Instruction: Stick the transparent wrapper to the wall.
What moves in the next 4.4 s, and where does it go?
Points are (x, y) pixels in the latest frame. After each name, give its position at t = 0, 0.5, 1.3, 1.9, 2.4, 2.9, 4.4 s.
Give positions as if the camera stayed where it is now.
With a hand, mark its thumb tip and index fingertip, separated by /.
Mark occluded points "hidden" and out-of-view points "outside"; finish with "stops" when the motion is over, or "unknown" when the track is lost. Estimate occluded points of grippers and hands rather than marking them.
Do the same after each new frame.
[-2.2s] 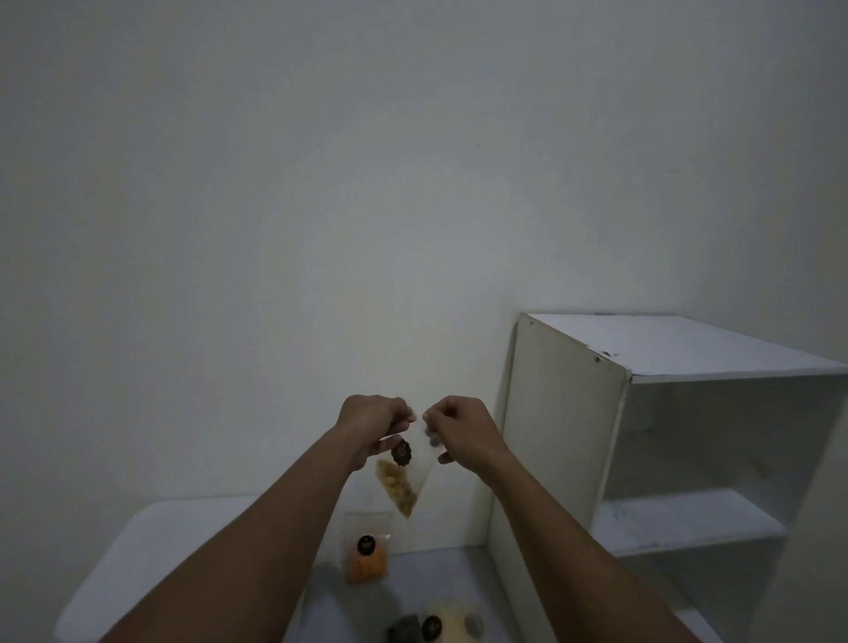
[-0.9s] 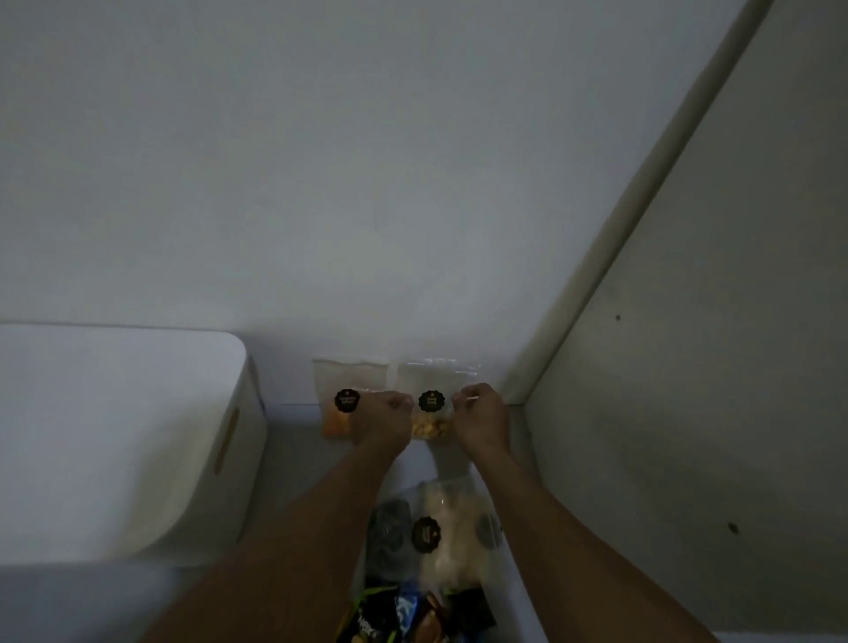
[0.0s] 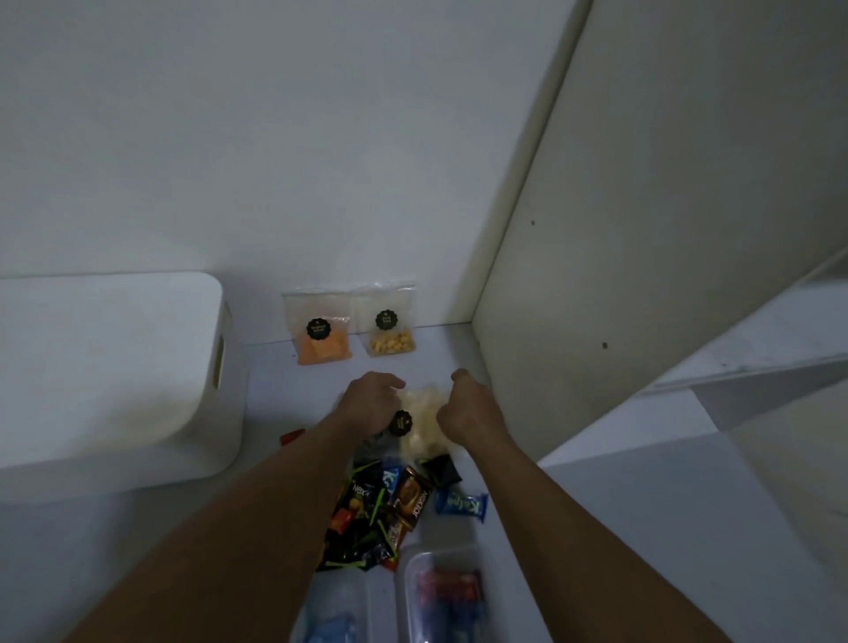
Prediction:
clear zip bag of dark snacks: (386, 431) (385, 391) (272, 255) (179, 136) (184, 132) (194, 141) (205, 176)
left hand: (390, 396)/(402, 387) (368, 361)/(367, 364) outside/(206, 13) unknown
right hand: (443, 408)/(454, 380) (429, 392)/(437, 393) (365, 23)/(372, 50) unknown

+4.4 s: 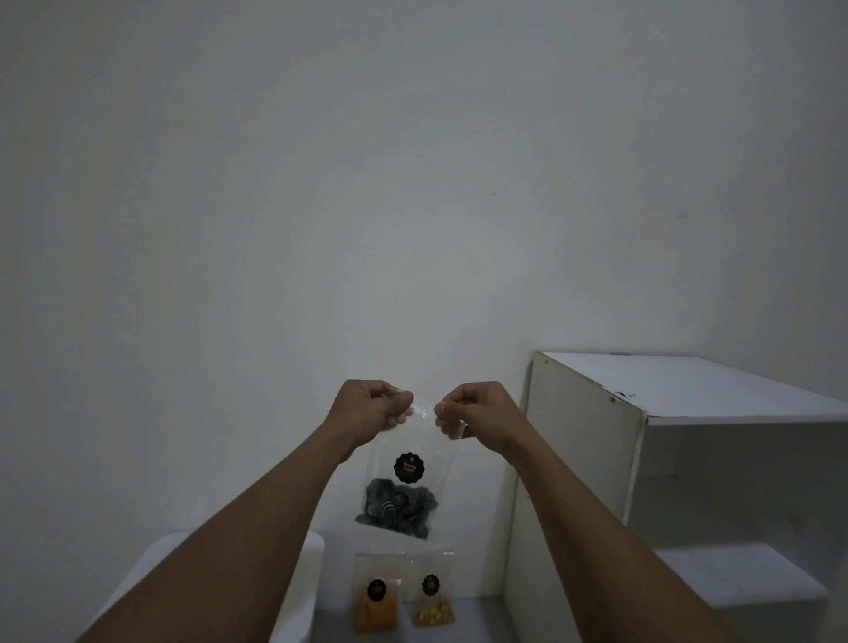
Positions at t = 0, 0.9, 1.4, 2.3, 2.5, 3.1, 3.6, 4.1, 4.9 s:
clear zip bag of dark snacks: (408, 471) (400, 479) (409, 487) (413, 560) (403, 575) (377, 611) stops
clear zip bag of yellow sticks: outside outside outside outside outside outside outside outside (461, 624)
left hand: (411, 396)/(408, 402) (398, 415)/(399, 420) (399, 427)/(404, 426) (390, 534)/(395, 531) (384, 552)/(389, 557) (356, 591)/(360, 594) (433, 630)/(427, 630) outside outside/(436, 623)
right hand: (442, 410)/(442, 415) (416, 424)/(422, 426) (422, 437)/(414, 442) (435, 538)/(424, 537) (423, 545)/(420, 547) (408, 582)/(406, 579) (448, 634)/(455, 614) outside (487, 639)/(508, 599)

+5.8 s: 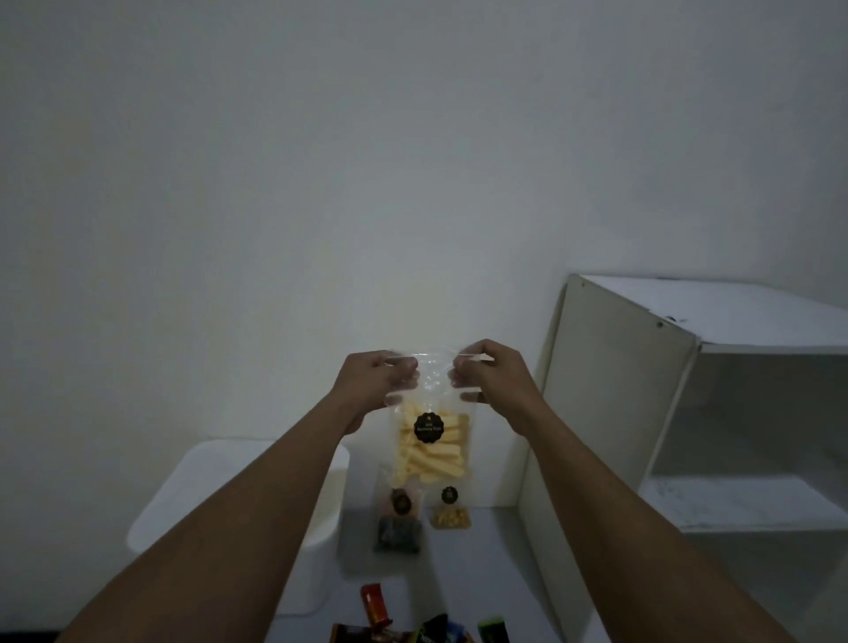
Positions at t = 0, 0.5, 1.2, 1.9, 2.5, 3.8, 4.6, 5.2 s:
clear zip bag of yellow sticks: (431, 426) (427, 406) (439, 412) (441, 410) (434, 404) (447, 407) (430, 399) (452, 396)
left hand: (417, 361)/(414, 366) (422, 339)/(421, 343) (437, 340)/(432, 343) (432, 337)/(426, 343) (416, 332)/(416, 339) (438, 342)/(437, 347) (438, 332)/(437, 338) (441, 324)/(445, 330)
right hand: (460, 365)/(459, 364) (463, 345)/(463, 346) (459, 343)/(458, 349) (477, 341)/(475, 346) (481, 343)/(479, 349) (461, 344)/(460, 354) (469, 335)/(466, 337) (471, 335)/(471, 342)

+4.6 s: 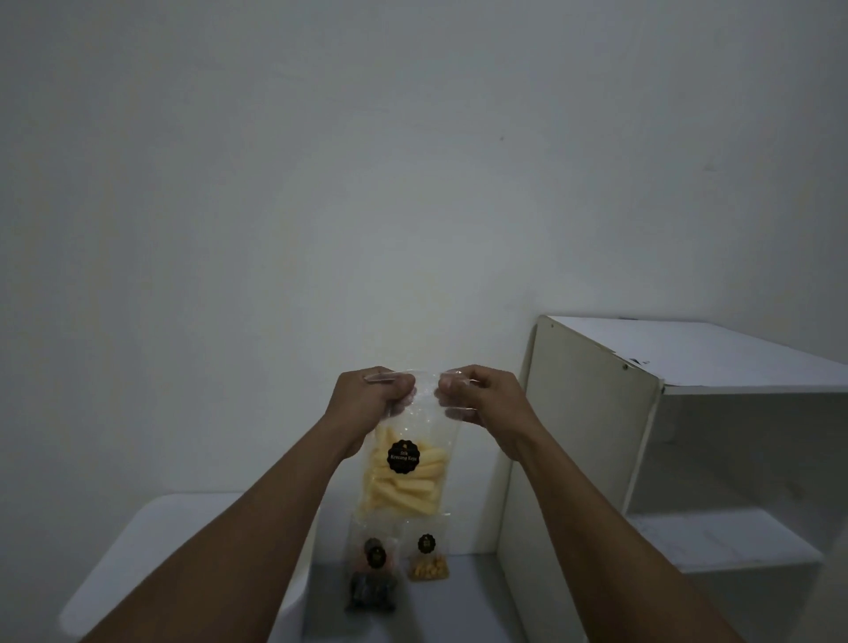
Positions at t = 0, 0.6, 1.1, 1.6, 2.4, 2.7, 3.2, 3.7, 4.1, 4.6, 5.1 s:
clear zip bag of yellow sticks: (405, 453) (428, 449) (419, 458) (429, 473) (418, 483) (414, 505) (434, 557) stops
left hand: (413, 381)/(412, 387) (416, 374)/(420, 379) (405, 383)/(403, 385) (417, 410)/(417, 412) (417, 423)/(420, 425) (424, 439)/(417, 443) (415, 543)/(419, 539) (417, 558)/(420, 553) (417, 561)/(426, 558) (420, 548)/(413, 542) (373, 514)/(358, 510)
right hand: (444, 384)/(441, 386) (446, 385)/(446, 391) (448, 396)/(444, 404) (431, 414)/(433, 420) (440, 424)/(438, 443) (461, 488)/(445, 492) (458, 526)/(462, 533) (462, 549)/(470, 540) (463, 551)/(472, 535) (459, 541)/(465, 523) (415, 523)/(426, 515)

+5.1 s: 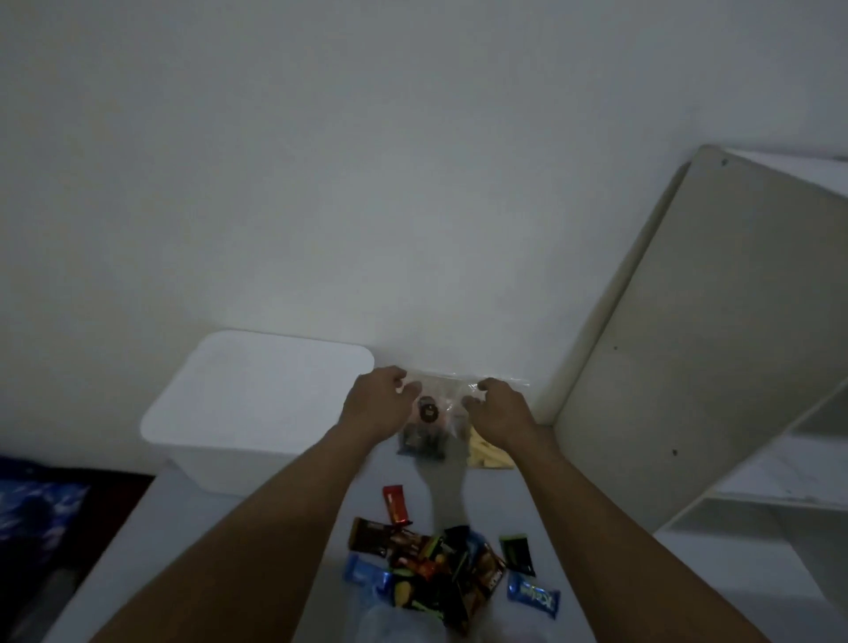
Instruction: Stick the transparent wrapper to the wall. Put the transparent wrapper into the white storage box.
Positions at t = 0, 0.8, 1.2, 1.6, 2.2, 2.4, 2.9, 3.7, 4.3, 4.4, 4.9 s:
white storage box lid: (261, 391) (261, 391) (267, 394) (268, 396) (268, 382) (265, 370) (225, 395) (188, 622) (215, 633) (214, 642) (214, 642)
left hand: (419, 381)/(402, 372) (190, 388)/(158, 362) (202, 384)/(182, 371) (200, 369)/(181, 369) (195, 355)/(164, 343) (187, 341)/(165, 328) (92, 386)/(96, 350) outside/(39, 608) outside/(83, 590) outside/(100, 594) outside/(100, 596)
right hand: (465, 395)/(479, 386) (313, 389)/(347, 381) (320, 390)/(357, 397) (316, 392)/(338, 403) (315, 372)/(346, 374) (314, 364)/(349, 360) (277, 402)/(307, 377) outside/(292, 623) outside outside outside

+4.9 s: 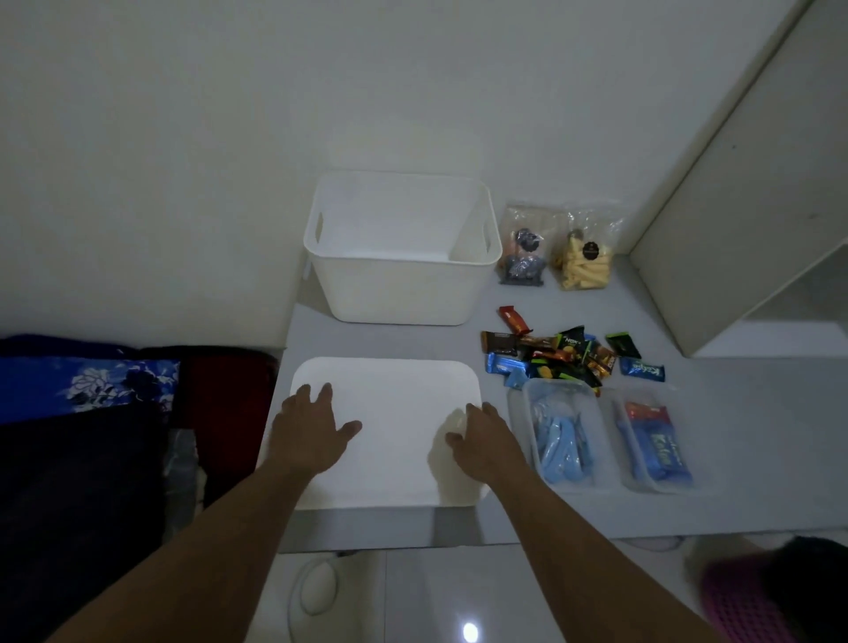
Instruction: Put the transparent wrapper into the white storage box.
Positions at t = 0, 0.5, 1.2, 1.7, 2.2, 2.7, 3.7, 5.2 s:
clear zip bag of dark snacks: (527, 247) (527, 247) (527, 247) (535, 240) (544, 243) (549, 242) (558, 249) (418, 131)
clear zip bag of yellow sticks: (590, 249) (590, 249) (590, 249) (592, 247) (595, 248) (598, 248) (611, 245) (504, 129)
left hand: (360, 416)/(323, 380) (495, 312)/(463, 275) (602, 214)/(594, 217) (537, 233)/(510, 213) (527, 231)/(517, 223) (542, 222)/(538, 213) (563, 216)/(572, 201) (421, 64)/(437, 57)
right hand: (451, 429)/(469, 406) (563, 340)/(577, 337) (643, 229)/(659, 219) (604, 237)/(632, 212) (614, 239)/(618, 232) (618, 234)/(628, 215) (640, 219)/(623, 199) (539, 63)/(513, 46)

